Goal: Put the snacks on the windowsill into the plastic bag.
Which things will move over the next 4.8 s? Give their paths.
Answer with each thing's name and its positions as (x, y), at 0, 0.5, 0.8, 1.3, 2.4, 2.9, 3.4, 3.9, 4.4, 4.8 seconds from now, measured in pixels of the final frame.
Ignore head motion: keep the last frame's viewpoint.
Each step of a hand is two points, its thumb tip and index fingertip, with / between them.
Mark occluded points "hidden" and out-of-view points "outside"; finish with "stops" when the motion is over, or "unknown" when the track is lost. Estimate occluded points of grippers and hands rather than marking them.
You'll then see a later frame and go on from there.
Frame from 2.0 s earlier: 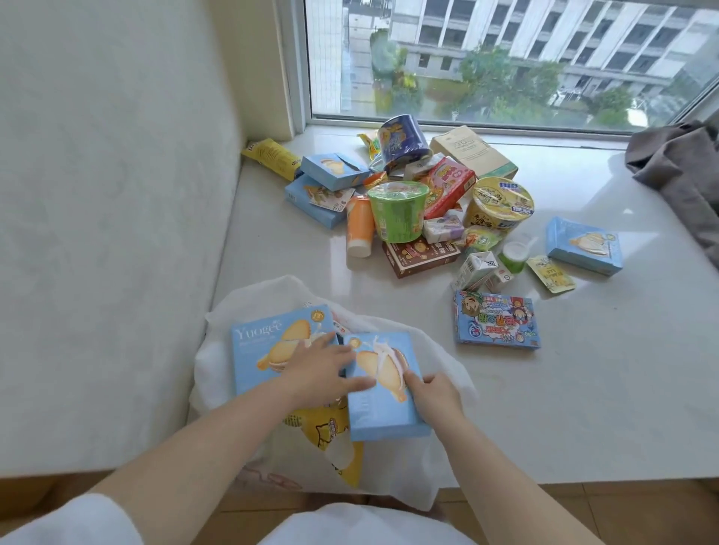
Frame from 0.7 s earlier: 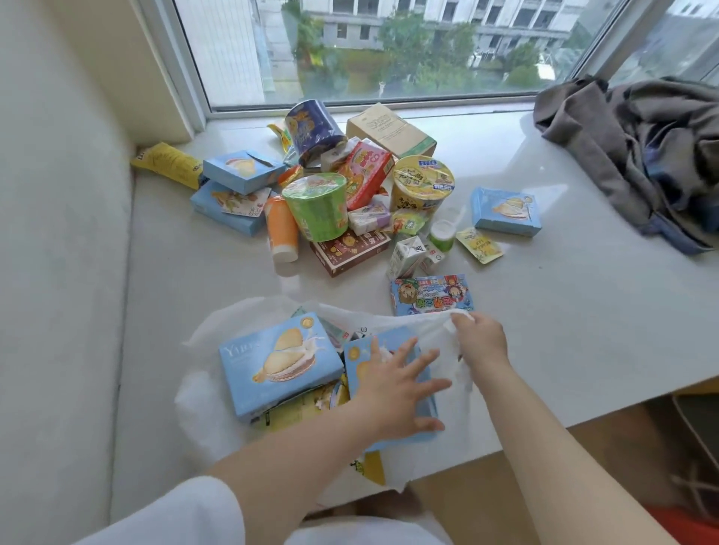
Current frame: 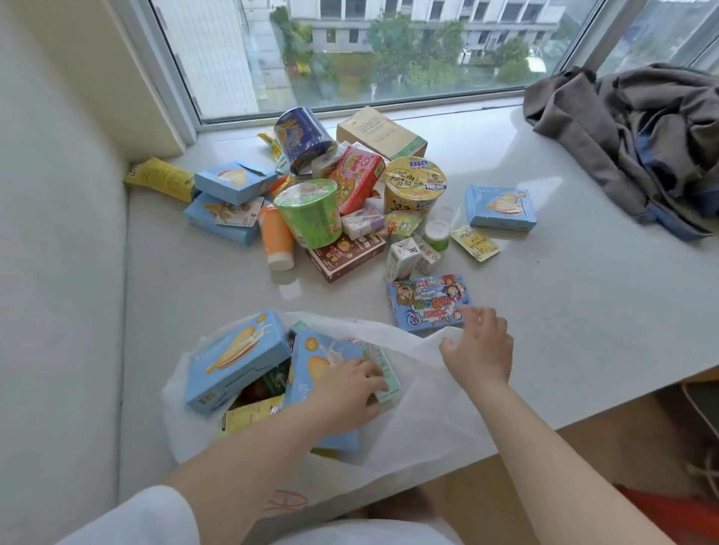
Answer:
white plastic bag: (331, 416) (330, 419) (339, 423) (353, 426) stops
light blue Yuoge biscuit box: (324, 388) (340, 406) stops
blue cartoon candy box: (429, 302) (429, 302) (429, 302) (429, 304) (419, 323) (442, 289) (454, 285) (460, 286) (443, 253) (371, 346)
small white milk carton: (402, 258) (402, 258) (402, 258) (406, 256) (362, 297) (397, 255) (406, 255) (413, 246) (313, 264) (294, 347)
small green snack packet: (402, 222) (402, 222) (402, 222) (402, 222) (402, 222) (402, 222) (405, 222) (401, 225) (293, 234) (261, 327)
left hand: (383, 395)/(388, 378) (336, 337)/(338, 316) (378, 290)/(368, 273) (414, 259)/(417, 233) (360, 312)/(350, 296) (398, 265)/(385, 251) (404, 263)/(405, 243) (417, 254)/(405, 236) (345, 274)/(318, 250) (300, 373)/(281, 349)
right hand: (449, 336)/(461, 307) (409, 329)/(413, 330) (419, 305)/(416, 308) (438, 305)/(442, 272) (415, 325)/(416, 293) (436, 293)/(446, 274) (445, 290)/(456, 275) (451, 291)/(459, 276) (435, 251)/(444, 238) (375, 341)/(386, 328)

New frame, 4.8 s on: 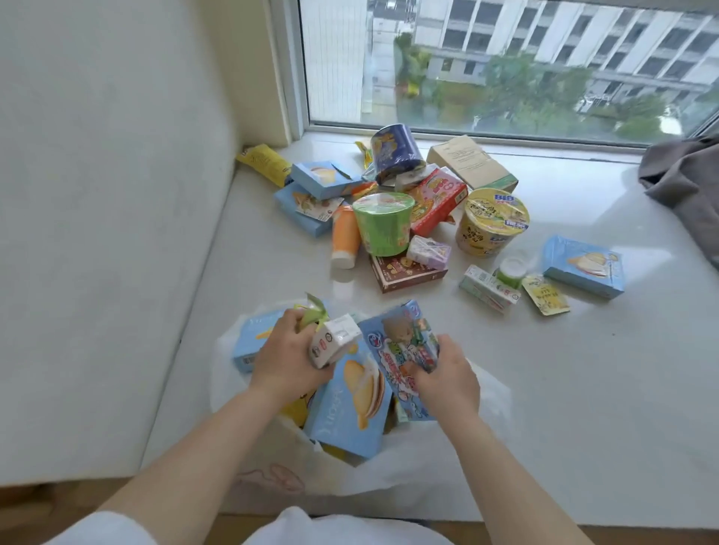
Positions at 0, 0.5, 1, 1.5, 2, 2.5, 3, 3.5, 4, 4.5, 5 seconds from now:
white plastic bag: (359, 433) (359, 433) (359, 433) (352, 441) (329, 418) (320, 397) (329, 392) (338, 398) (354, 411) stops
blue cartoon candy box: (407, 360) (410, 366) (386, 370) stops
small white milk carton: (334, 339) (339, 395) (316, 384) (304, 391) (313, 407) stops
small green snack packet: (311, 311) (324, 352) (313, 343) (288, 354) (278, 370) (284, 361) (298, 354) stops
left hand: (333, 364)/(323, 336) (325, 409)/(326, 377) (317, 359)/(310, 360) (247, 337)/(235, 339) (186, 280)/(205, 270) (185, 256)/(175, 233) (185, 251)/(184, 242) (211, 265)/(213, 248) (324, 234)/(320, 220) (368, 202)/(349, 226) (386, 214)/(382, 230)
right hand: (411, 358)/(426, 349) (404, 370)/(416, 346) (333, 358)/(348, 330) (285, 397)/(274, 323) (271, 369)/(278, 337) (272, 369)/(275, 343) (368, 322)/(361, 311) (362, 287)/(357, 286) (397, 272)/(394, 273) (424, 258)/(431, 232) (420, 267)/(439, 254)

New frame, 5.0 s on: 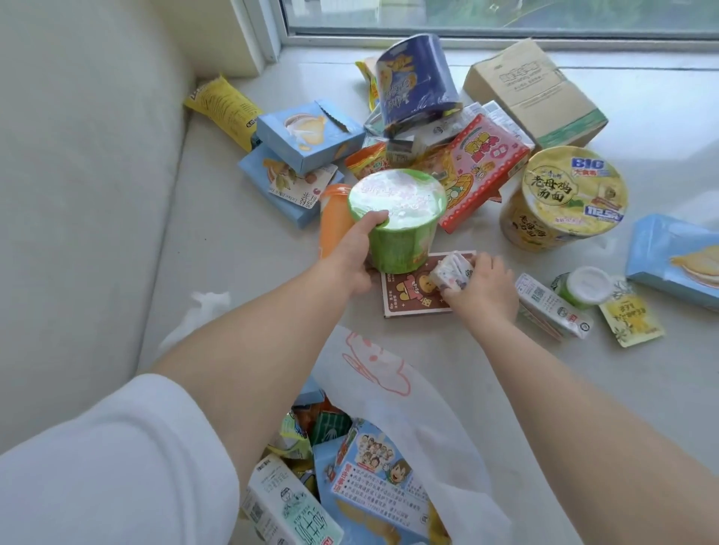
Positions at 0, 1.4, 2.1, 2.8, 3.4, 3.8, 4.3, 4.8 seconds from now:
white plastic bag: (365, 444) (365, 444) (364, 444) (354, 420) (355, 413) (351, 411) (349, 424) (350, 411)
green instant noodle cup: (398, 219) (264, 430) (303, 406) (312, 397) stops
small purple and white pack: (454, 271) (415, 463) (442, 485) (350, 488) (232, 504) hidden hidden hidden
left hand: (395, 215)/(391, 232) (232, 502)/(181, 400) (322, 493)/(268, 388) (225, 488)/(248, 458) outside outside (246, 385)/(259, 365) (313, 247)/(311, 227)
right hand: (446, 284)/(474, 262) (394, 473)/(433, 464) (419, 472)/(472, 465) (331, 518)/(368, 485) (202, 532)/(252, 481) (229, 504)/(235, 483) (305, 391)/(309, 380) (386, 261)/(389, 242)

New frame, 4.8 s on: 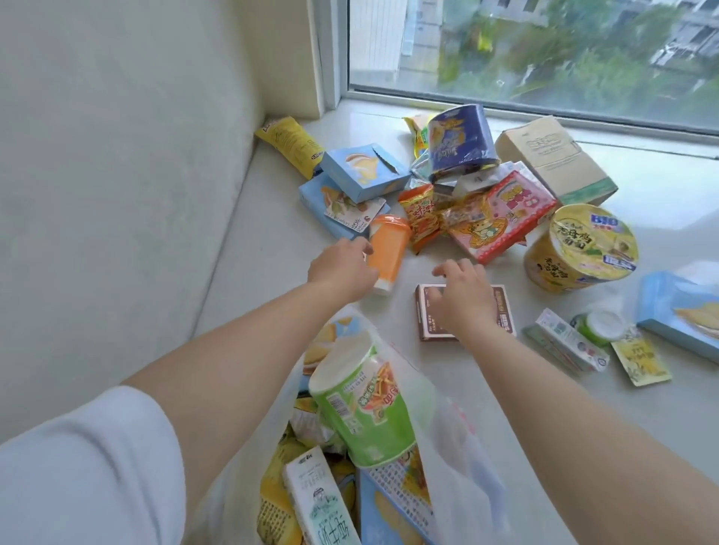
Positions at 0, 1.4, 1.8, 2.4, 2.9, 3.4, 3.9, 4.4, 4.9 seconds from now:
orange snack packet: (421, 217) (434, 260) (430, 265) (431, 249) (391, 265) (294, 419) (316, 528) outside outside
yellow cartoon snack packet: hidden (447, 221) (436, 225) (452, 251) (451, 274) (380, 423) (403, 509) (420, 524) (435, 544)
left hand: (374, 262)/(370, 246) (443, 259)/(422, 224) (438, 262)/(416, 237) (433, 265)/(422, 239) (407, 279)/(370, 221) (324, 427)/(279, 363) (331, 526)/(303, 450) (380, 522)/(351, 442) (435, 460)/(443, 429)
right hand: (435, 281)/(436, 265) (465, 232)/(458, 228) (447, 238)/(442, 205) (441, 257)/(458, 230) (426, 278)/(456, 232) (342, 456)/(379, 386) (379, 533)/(433, 473) (391, 535)/(450, 477) (502, 483)/(502, 454)

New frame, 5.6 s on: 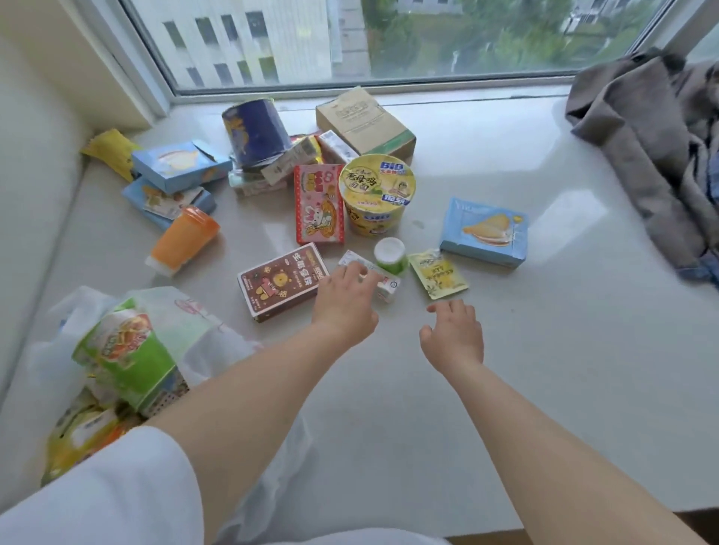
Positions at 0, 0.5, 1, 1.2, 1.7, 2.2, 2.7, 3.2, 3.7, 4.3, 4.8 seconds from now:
white milk carton and small green jar: (380, 267) (389, 269) (388, 271) (390, 269) (410, 245) (412, 244) (413, 250) (399, 288) (290, 265) outside (61, 442)
flat yellow sachet: (438, 274) (431, 264) (430, 268) (438, 263) (480, 233) (480, 229) (471, 247) (450, 280) (358, 265) outside outside
light blue Yuoge biscuit box: (485, 233) (485, 233) (485, 233) (485, 233) (479, 231) (482, 234) (458, 263) (446, 298) (372, 264) (46, 416) (91, 450)
left hand: (373, 305)/(378, 269) (376, 288)/(401, 245) (379, 286)/(404, 255) (380, 282)/(404, 252) (419, 265)/(417, 233) (422, 263)/(415, 232) (425, 269)/(415, 240) (406, 313)/(405, 276) (320, 292)/(307, 239) (48, 429)/outside (143, 437)/(123, 381)
right hand: (429, 321)/(430, 302) (433, 279)/(439, 264) (434, 293)/(438, 262) (455, 274)/(445, 262) (481, 231)/(486, 223) (475, 226)/(482, 217) (466, 253)/(478, 259) (439, 293)/(448, 287) (373, 260)/(387, 235) (62, 396)/(104, 350) (120, 406)/(165, 392)

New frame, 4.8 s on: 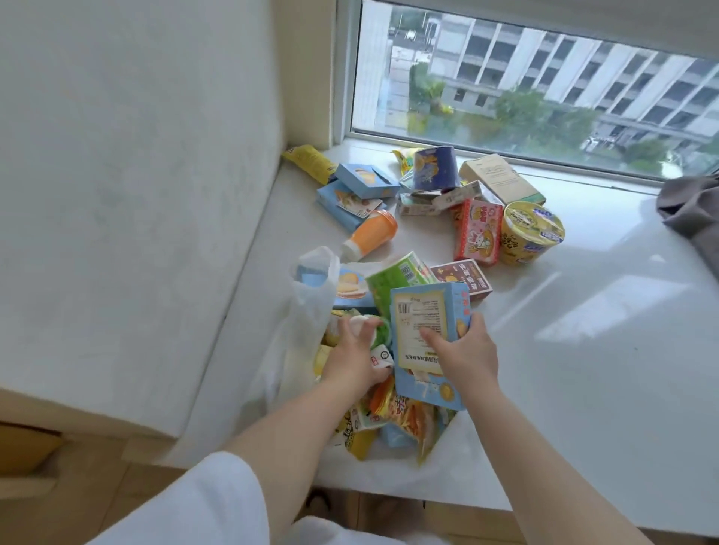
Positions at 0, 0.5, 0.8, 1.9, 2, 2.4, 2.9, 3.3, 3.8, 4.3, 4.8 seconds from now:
white plastic bag: (371, 393) (372, 389) (375, 390) (365, 384) (367, 385) (366, 392) (375, 358) (371, 352) (360, 379) (346, 387) (346, 387)
white milk carton and small green jar: (374, 343) (339, 359) (339, 359) (339, 359) (339, 359) (339, 359) (339, 359) (339, 359) (339, 359) (339, 359) hidden
flat yellow sachet: (421, 331) (397, 318) (380, 299) (231, 357) (244, 343) (244, 343) (244, 343) (244, 343) hidden hidden hidden
light blue Yuoge biscuit box: (430, 344) (410, 338) (394, 326) (285, 369) (293, 354) (293, 354) (293, 354) (293, 354) (293, 354) (293, 354) hidden
left hand: (392, 364)/(380, 319) (326, 326)/(323, 309) (309, 345)/(306, 343) (229, 299)/(219, 294) (244, 295)/(232, 275) (281, 291)/(275, 288) (274, 210)/(275, 199) (248, 212)/(264, 193) (325, 220)/(329, 212) (382, 207)/(380, 197) (384, 210)/(367, 199)
right hand: (422, 326)/(449, 324) (409, 317)/(430, 314) (397, 303)/(415, 306) (288, 339)/(325, 360) (321, 310)/(342, 331) (426, 301)/(439, 275) (496, 267)/(486, 275) (500, 268)/(490, 278) (469, 268)/(465, 276) (463, 226)/(460, 231) (428, 209)/(424, 214)

